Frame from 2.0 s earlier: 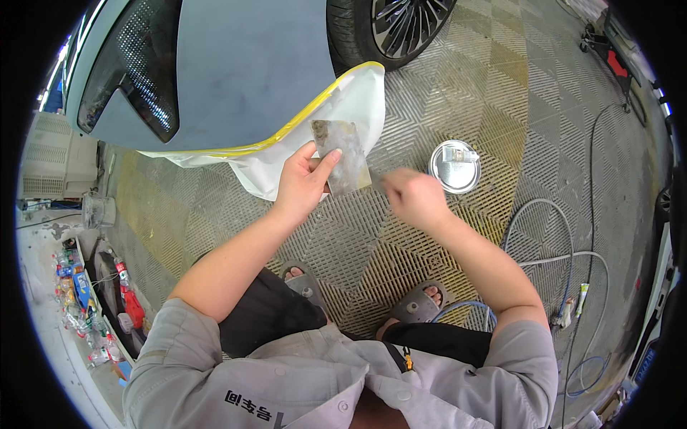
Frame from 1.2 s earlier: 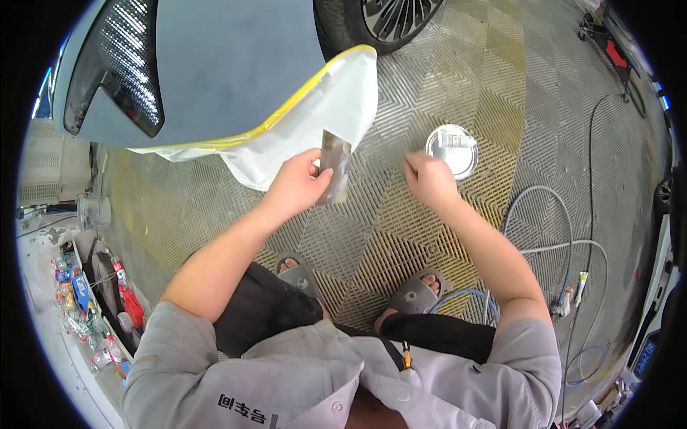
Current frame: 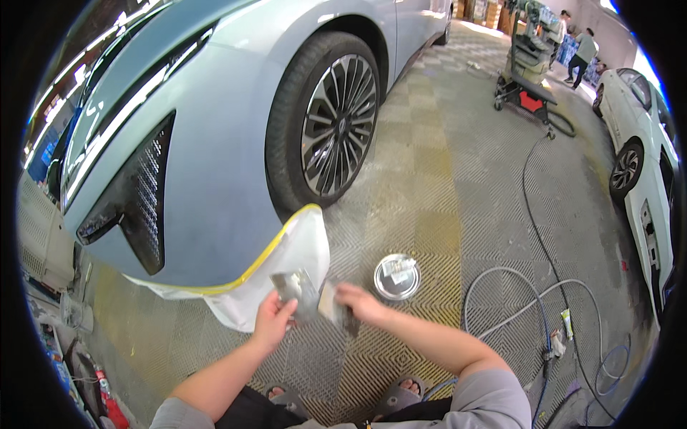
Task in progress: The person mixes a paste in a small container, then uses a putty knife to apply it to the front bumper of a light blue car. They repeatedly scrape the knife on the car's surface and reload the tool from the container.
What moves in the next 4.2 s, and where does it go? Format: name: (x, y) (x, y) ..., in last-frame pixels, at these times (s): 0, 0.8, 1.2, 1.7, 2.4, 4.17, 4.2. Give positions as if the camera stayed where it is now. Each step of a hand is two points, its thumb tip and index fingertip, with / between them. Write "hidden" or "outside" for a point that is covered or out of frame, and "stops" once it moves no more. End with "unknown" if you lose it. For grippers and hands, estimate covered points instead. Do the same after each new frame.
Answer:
metal scraper with dark stained end: (297, 294) (301, 297) (301, 299) (315, 322) (310, 307) (298, 303) (293, 300)
metal scraper with yellowish end: (338, 309) (345, 304) (330, 306) (333, 285) (347, 305) (329, 297) (326, 297)
left hand: (296, 303)/(298, 297) (301, 305)/(303, 303) (302, 309)/(301, 306) (308, 331)/(309, 323) (306, 318)/(304, 314) (302, 316)/(299, 303) (300, 315)/(296, 303)
right hand: (339, 291)/(331, 291) (339, 292)/(335, 291) (331, 289)/(330, 284) (340, 277)/(339, 272) (344, 292)/(343, 290) (339, 283)/(336, 286) (340, 282)/(338, 286)

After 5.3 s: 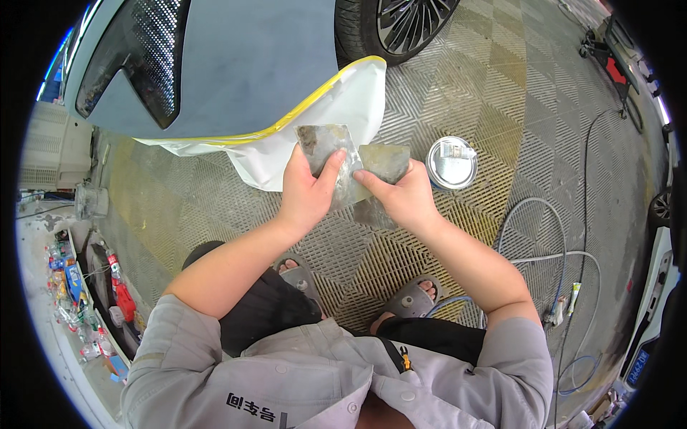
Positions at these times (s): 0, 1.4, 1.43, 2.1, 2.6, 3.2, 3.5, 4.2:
metal scraper with dark stained end: (332, 163) (335, 176) (337, 177) (320, 167) (342, 168) (352, 174) (356, 177) (347, 177)
metal scraper with yellowish end: (381, 184) (377, 212) (378, 218) (376, 181) (388, 196) (396, 211) (393, 230) (390, 174)
left hand: (341, 153)/(333, 139) (346, 174)/(340, 156) (347, 176)/(341, 160) (313, 149)/(313, 134) (350, 173)/(342, 151) (360, 181)/(356, 160) (362, 185)/(357, 163) (354, 185)/(352, 173)
right hand: (360, 174)/(360, 164) (356, 210)/(355, 205) (355, 214)/(354, 211) (367, 172)/(373, 141) (370, 187)/(370, 181) (374, 207)/(369, 210) (369, 214)/(367, 229) (397, 154)/(391, 151)

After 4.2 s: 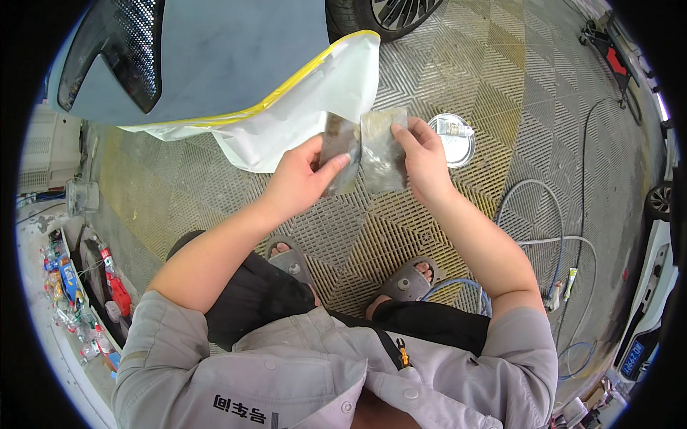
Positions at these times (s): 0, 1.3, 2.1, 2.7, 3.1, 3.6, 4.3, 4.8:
metal scraper with dark stained end: (339, 153) (330, 145) (322, 139) (322, 138) stops
metal scraper with yellowish end: (384, 150) (358, 177) (351, 169) stops
round metal can of putty: (450, 144) (450, 144) (424, 158) (408, 181) stops
round silver can lid: (451, 140) (451, 140) (425, 155) (408, 179) (411, 175) stops
small white hardener tube: (455, 129) (455, 129) (455, 129) (407, 158) (447, 140) stops
left hand: (347, 162)/(344, 150) (340, 167)/(338, 145) (334, 158)/(332, 138) (335, 158)/(333, 138) stops
right hand: (392, 129)/(386, 127) (394, 132)/(390, 148) (431, 189)/(425, 181) (403, 173)/(418, 163) (399, 195)/(417, 146) (402, 204)/(404, 147) (409, 203)/(403, 149) (408, 198)/(407, 147)

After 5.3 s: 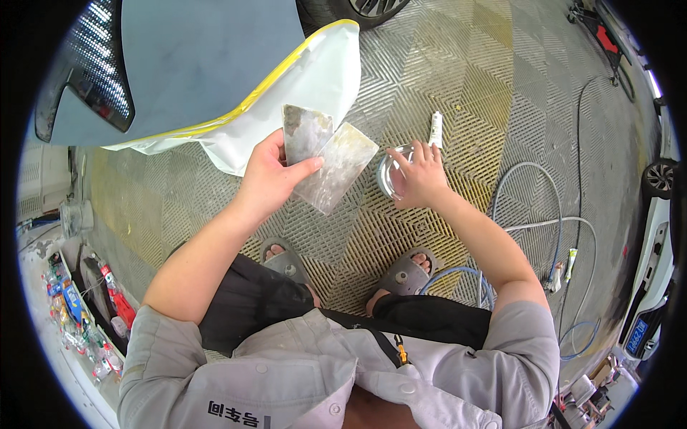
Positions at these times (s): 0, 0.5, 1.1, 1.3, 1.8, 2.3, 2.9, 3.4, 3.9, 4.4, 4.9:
metal scraper with yellowish end: (338, 168) (338, 167) (340, 180) (342, 182) (347, 177) (344, 177) (343, 175) (341, 177) (340, 178) (347, 154) (419, 129)
round metal can of putty: (405, 174) (414, 188) (420, 224) (420, 231) (422, 211) (422, 229) (403, 166) stops
round silver can lid: (407, 172) (415, 186) (422, 222) (423, 228) (425, 209) (424, 228) (405, 165) (424, 144) (447, 128) (437, 133) (437, 133)
left hand: (321, 160)/(317, 140) (321, 159)/(316, 139) (322, 170)/(317, 150) (326, 171)/(320, 152) (331, 168)/(326, 150) (328, 169)/(323, 148) (327, 166)/(321, 145) (323, 169)/(317, 149) (323, 170)/(318, 151) (321, 154)/(316, 142) (311, 149)/(310, 140)
right hand: (402, 199)/(395, 147) (409, 220)/(405, 161) (416, 251)/(415, 193) (419, 259)/(418, 199) (418, 242)/(416, 184) (420, 263)/(414, 204) (394, 192)/(406, 137) (425, 136)/(426, 127) (477, 113)/(469, 116) (423, 124)/(417, 121) (424, 128)/(422, 119)

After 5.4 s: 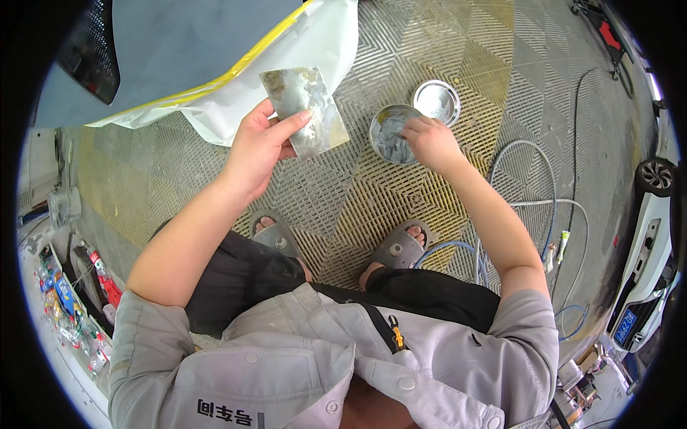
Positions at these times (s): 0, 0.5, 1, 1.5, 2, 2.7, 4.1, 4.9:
metal scraper with dark stained end: (305, 112) (305, 114) (307, 112) (307, 113) (309, 113) (312, 115) (299, 101) (320, 115)
metal scraper with yellowish end: (399, 124) (396, 134) (395, 126) (408, 124) (421, 123) (410, 113) (390, 113) (362, 110)
right hand: (412, 140)/(407, 136) (408, 152)/(405, 149) (406, 140)/(402, 139) (419, 132)/(411, 127) (429, 117)/(430, 116) (430, 114)/(428, 107) (407, 114)/(394, 103) (373, 131)/(365, 102)

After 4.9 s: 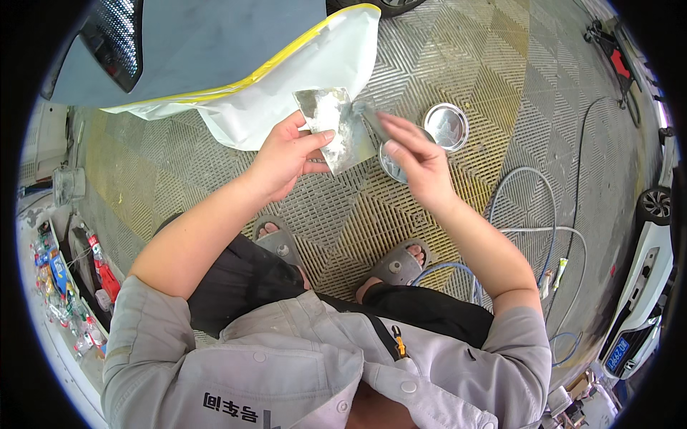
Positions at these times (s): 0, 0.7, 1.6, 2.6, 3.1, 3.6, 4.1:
metal scraper with dark stained end: (335, 130) (325, 119) (323, 121) (321, 114) (329, 134) (327, 131) (361, 182)
metal scraper with yellowish end: (376, 129) (415, 151) (425, 139) (414, 124) (379, 144) (368, 140) (336, 134)
left hand: (331, 132)/(335, 118) (323, 124)/(325, 112) (321, 126)/(323, 114) (314, 118)/(316, 111) (327, 140)/(331, 131) (323, 131)/(327, 124) (353, 178)/(359, 180)
right hand: (385, 150)/(380, 121) (422, 173)/(416, 165) (431, 156)/(426, 137) (424, 127)/(416, 112) (393, 138)/(387, 150) (366, 174)/(364, 137) (369, 146)/(342, 157)

